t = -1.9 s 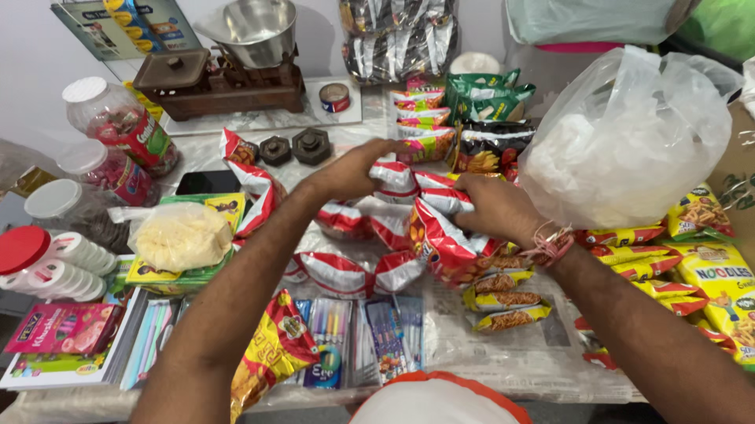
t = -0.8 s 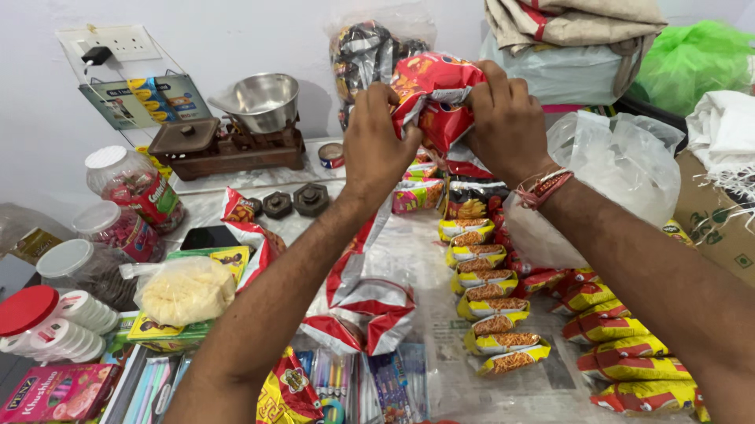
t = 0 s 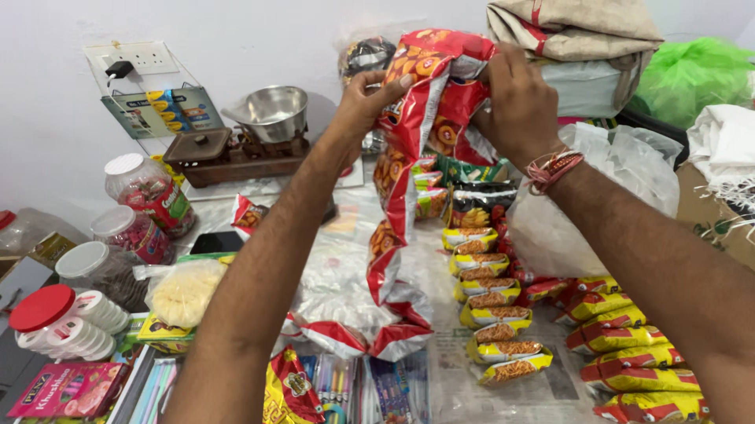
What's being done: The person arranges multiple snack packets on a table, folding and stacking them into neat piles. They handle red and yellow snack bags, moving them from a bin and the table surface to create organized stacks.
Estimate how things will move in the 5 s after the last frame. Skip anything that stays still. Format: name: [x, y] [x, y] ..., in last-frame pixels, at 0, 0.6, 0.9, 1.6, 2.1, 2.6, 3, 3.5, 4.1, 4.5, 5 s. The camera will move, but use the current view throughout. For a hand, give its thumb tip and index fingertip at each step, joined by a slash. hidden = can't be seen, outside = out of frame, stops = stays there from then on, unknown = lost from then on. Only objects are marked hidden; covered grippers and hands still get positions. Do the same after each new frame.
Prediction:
strip of red and white snack packets: [419, 147] [426, 148] [427, 143] [421, 163] [394, 234] [381, 270] [383, 266] [380, 268] [384, 253] [382, 251] [387, 257]
left hand: [404, 81]/[388, 76] [399, 91]/[383, 78] [397, 83]/[383, 70] [382, 140]/[387, 137] [356, 211]/[366, 210] [341, 246]/[349, 255] [373, 272]/[348, 244] [356, 272]/[332, 241] [365, 266]/[351, 258] [372, 274]/[349, 264] [379, 272]/[346, 256]
right hand: [472, 106]/[489, 69] [465, 116]/[487, 89] [462, 110]/[488, 84] [452, 135]/[476, 132] [422, 238]/[444, 213] [413, 271]/[417, 234] [413, 284]/[400, 254] [396, 279]/[404, 268] [378, 263]/[392, 258] [373, 268]/[378, 261] [425, 293]/[401, 248]

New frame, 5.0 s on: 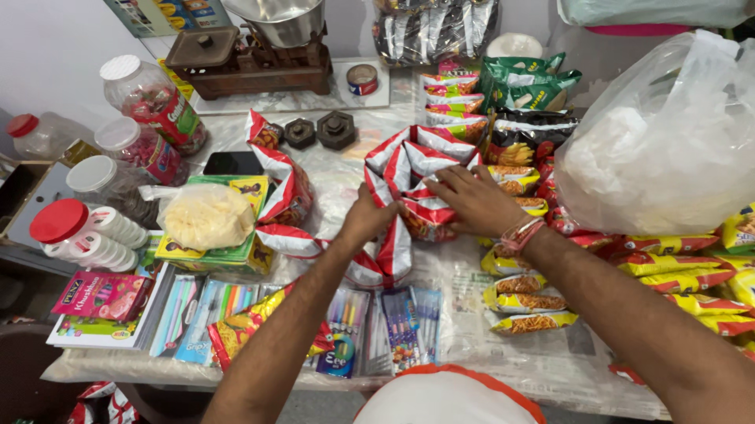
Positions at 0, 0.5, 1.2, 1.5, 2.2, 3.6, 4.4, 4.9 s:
strip of red and white snack packets: [410, 188] [409, 185] [408, 182] [405, 182] [412, 174] [404, 170] [403, 177] [402, 178]
left hand: [400, 203]/[366, 184] [399, 217]/[361, 180] [395, 214]/[364, 198] [391, 220]/[359, 198] [401, 228]/[371, 205] [387, 217]/[372, 196] [375, 255]/[379, 229] [380, 248]/[378, 220]
right hand: [449, 231]/[427, 180] [417, 219]/[422, 192] [402, 220]/[407, 196] [435, 228]/[418, 178] [413, 203]/[426, 186] [396, 210]/[416, 187] [411, 223]/[417, 192] [406, 226]/[418, 188]

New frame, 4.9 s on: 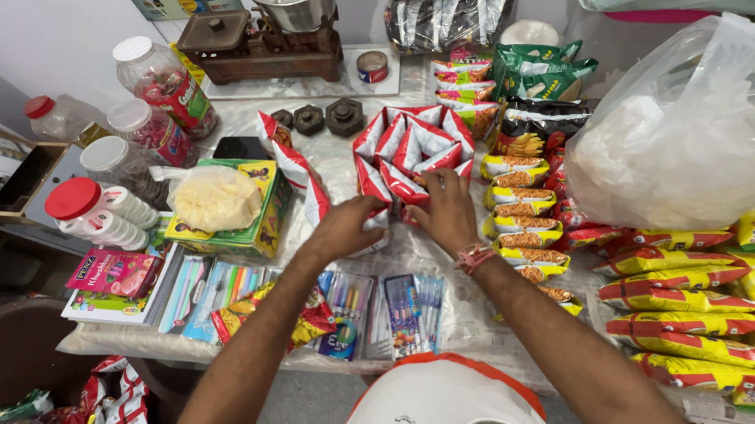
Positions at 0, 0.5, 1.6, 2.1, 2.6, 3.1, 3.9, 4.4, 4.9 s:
strip of red and white snack packets: [407, 163] [408, 163] [405, 167] [404, 167] [391, 176] [388, 169] [375, 169] stops
left hand: [383, 232]/[382, 204] [335, 245]/[347, 223] [401, 203]/[409, 197] [390, 200]/[423, 175] [397, 175]/[408, 169] [368, 176]/[371, 172] [387, 174]/[369, 151] [381, 188]/[386, 164] [376, 170]/[382, 163]
right hand: [410, 211]/[423, 173] [425, 221]/[439, 178] [424, 227]/[431, 210] [358, 291]/[343, 241] [406, 249]/[381, 231] [464, 212]/[464, 214] [457, 219]/[458, 190] [462, 210]/[452, 194] [445, 167]/[450, 176]

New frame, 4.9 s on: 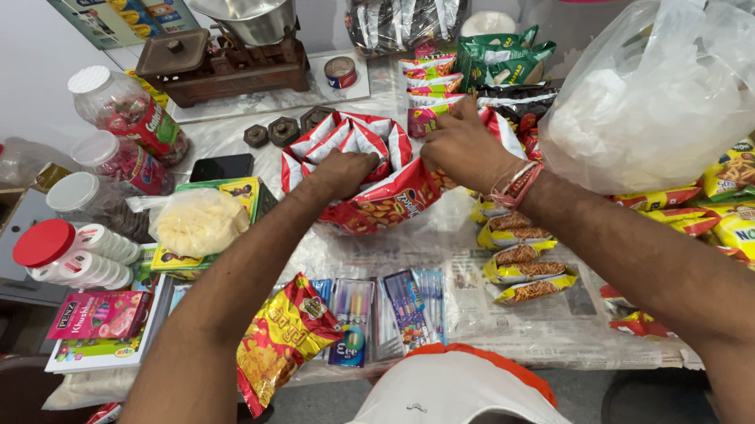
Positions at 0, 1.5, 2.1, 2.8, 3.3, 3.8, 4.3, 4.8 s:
strip of red and white snack packets: [366, 173] [361, 187] [367, 188] [367, 189] [372, 191] [368, 183] stops
left hand: [365, 174]/[370, 166] [350, 208]/[379, 187] [358, 216]/[387, 196] [368, 210]/[390, 198] [320, 182]/[286, 161] [327, 175]/[311, 159] stops
right hand: [436, 163]/[442, 171] [412, 172]/[458, 144] [427, 171]/[424, 134] [404, 163]/[407, 150] [414, 167]/[414, 155] [404, 153]/[406, 146] [403, 160]/[407, 140] [406, 160]/[405, 143]

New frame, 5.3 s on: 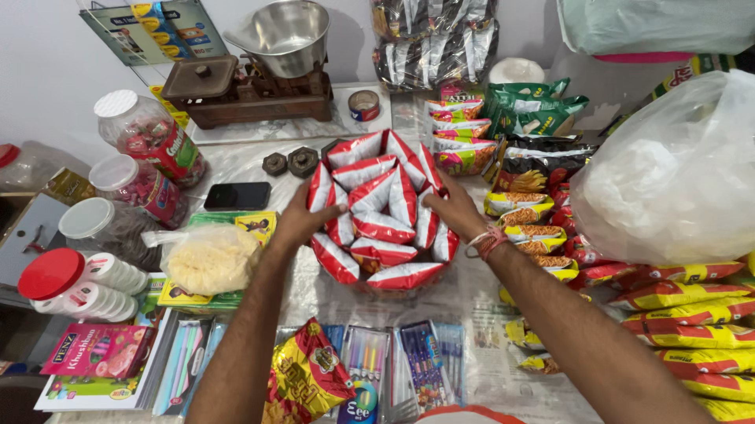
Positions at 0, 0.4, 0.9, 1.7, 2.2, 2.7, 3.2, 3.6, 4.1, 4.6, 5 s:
strip of red and white snack packets: [381, 210] [375, 144] [378, 113] [412, 221] [414, 231] [414, 221] stops
small hexagonal iron weight: [275, 164] [275, 164] [275, 164] [275, 164] [275, 164] [271, 157] [276, 159] [247, 163] [239, 159] [233, 155] [227, 150]
left hand: [342, 209]/[317, 176] [337, 138]/[298, 115] [344, 89]/[319, 71] [373, 201]/[346, 179] [329, 178]/[319, 165] [281, 159]/[278, 143] [277, 171]/[282, 159] [250, 169]/[254, 159] [244, 165]/[247, 158] [253, 165]/[257, 135] [304, 173]/[312, 148]
right hand: [425, 201]/[429, 169] [421, 137]/[418, 107] [419, 102]/[414, 88] [451, 201]/[449, 165] [428, 205]/[448, 162] [311, 282]/[307, 236] [323, 295]/[319, 243] stops

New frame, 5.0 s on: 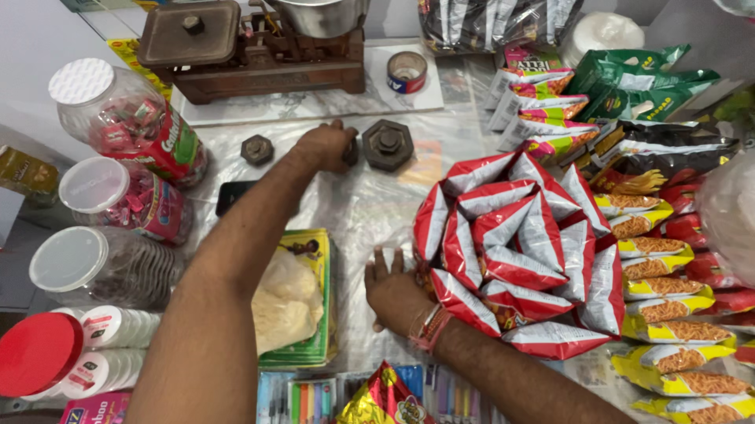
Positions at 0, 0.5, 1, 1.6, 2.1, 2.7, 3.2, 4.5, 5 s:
small hexagonal iron weight: [257, 150] [257, 150] [257, 150] [257, 150] [257, 150] [257, 150] [258, 150] hidden [276, 167]
medium hexagonal iron weight: [344, 148] [301, 150] [294, 152] stops
large hexagonal iron weight: [387, 145] [387, 145] [387, 145] [395, 146] [346, 133] [335, 141] stops
left hand: [346, 170]/[352, 138] [306, 169]/[307, 134] [313, 167]/[303, 128] [390, 175]/[404, 125] [340, 163]/[356, 115] [282, 168]/[289, 126] [255, 166]/[263, 139] [306, 151]/[305, 107] [420, 217]/[389, 166]
right hand: [380, 325]/[372, 264] [383, 328]/[374, 266] [380, 327]/[373, 262] [382, 325]/[374, 261] [380, 323]/[374, 261] [379, 325]/[373, 259] [380, 326]/[373, 261] [371, 325]/[368, 266] [456, 312]/[457, 260]

